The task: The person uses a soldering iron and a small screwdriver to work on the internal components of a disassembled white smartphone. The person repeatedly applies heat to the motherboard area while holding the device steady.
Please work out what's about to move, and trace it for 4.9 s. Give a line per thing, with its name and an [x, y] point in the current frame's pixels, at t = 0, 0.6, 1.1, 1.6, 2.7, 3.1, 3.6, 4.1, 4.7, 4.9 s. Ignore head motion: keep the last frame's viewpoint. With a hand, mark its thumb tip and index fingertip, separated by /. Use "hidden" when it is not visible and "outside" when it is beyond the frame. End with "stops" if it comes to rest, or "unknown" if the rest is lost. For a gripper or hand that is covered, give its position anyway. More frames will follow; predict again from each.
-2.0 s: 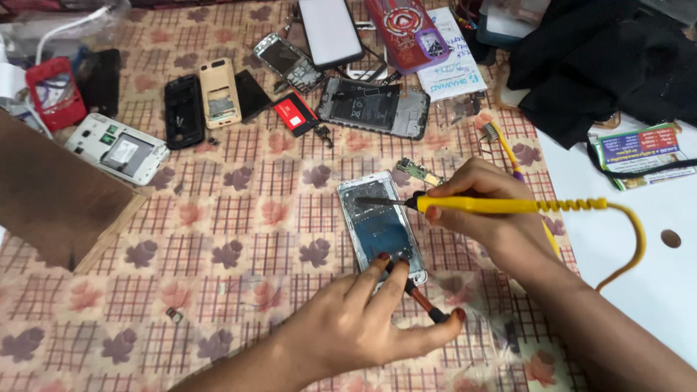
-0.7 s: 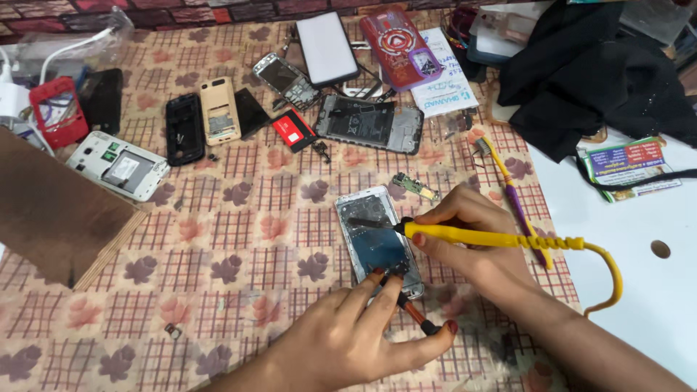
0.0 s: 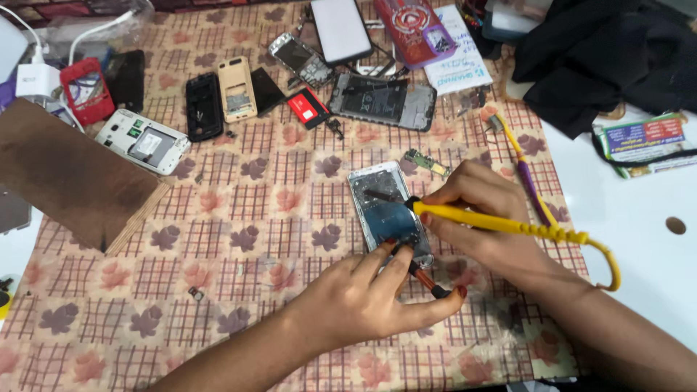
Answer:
yellow soldering iron: [475, 220] [476, 204] [480, 200] [478, 209] [493, 209] [487, 213] [487, 212] [495, 199] [473, 268] [471, 271]
small orange and black screwdriver: [425, 280] [424, 277] [423, 278] [422, 279] [345, 202] [337, 194] [336, 196] [334, 196] [342, 198] [344, 200]
left hand: [433, 311]/[454, 289] [429, 301]/[456, 288] [425, 294]/[456, 289] [433, 324]/[455, 289] [354, 217]/[339, 177] [347, 212]/[322, 165] [349, 214]/[320, 166] [350, 212]/[317, 167] [354, 214]/[328, 168] [356, 215]/[333, 170]
right hand: [429, 221]/[430, 207] [431, 210]/[434, 202] [433, 209]/[435, 203] [433, 218]/[437, 210] [443, 213]/[449, 201] [441, 220]/[444, 207] [446, 218]/[448, 211] [455, 202]/[459, 200] [428, 248]/[426, 239] [425, 251]/[429, 246]

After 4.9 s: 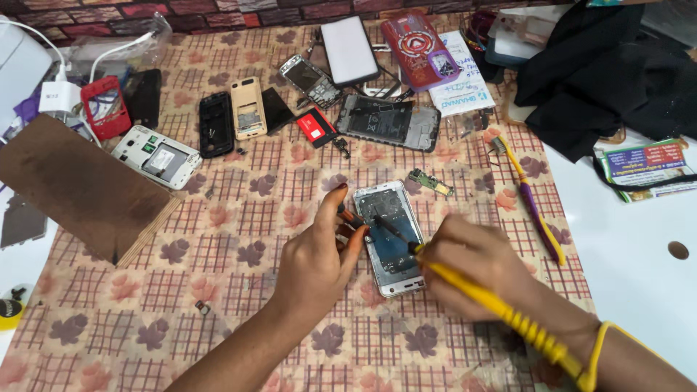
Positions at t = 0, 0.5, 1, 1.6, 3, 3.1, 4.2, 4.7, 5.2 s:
yellow soldering iron: [474, 291] [490, 237] [491, 240] [493, 239] [490, 245] [495, 239] [477, 271] [488, 240] [478, 255]
right hand: [428, 269]/[432, 265] [448, 239]/[451, 228] [445, 240]/[451, 231] [444, 240]/[452, 232] [440, 242]/[447, 238] [447, 234]/[455, 231] [433, 249]/[438, 241] [445, 236]/[451, 224] [416, 231]/[434, 239]

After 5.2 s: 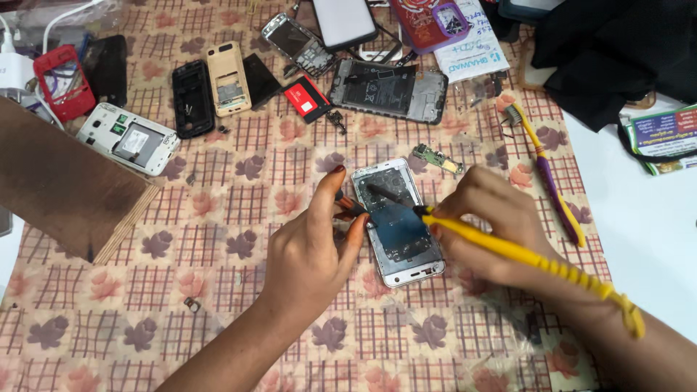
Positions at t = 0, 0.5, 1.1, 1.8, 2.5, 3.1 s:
yellow soldering iron: [490, 244] [497, 221] [488, 240] [500, 218] [490, 233] [509, 188]
right hand: [421, 219]/[441, 227] [446, 221]/[458, 208] [444, 231]/[449, 222] [451, 215]/[460, 206] [441, 223]/[446, 214] [468, 181]/[470, 177]

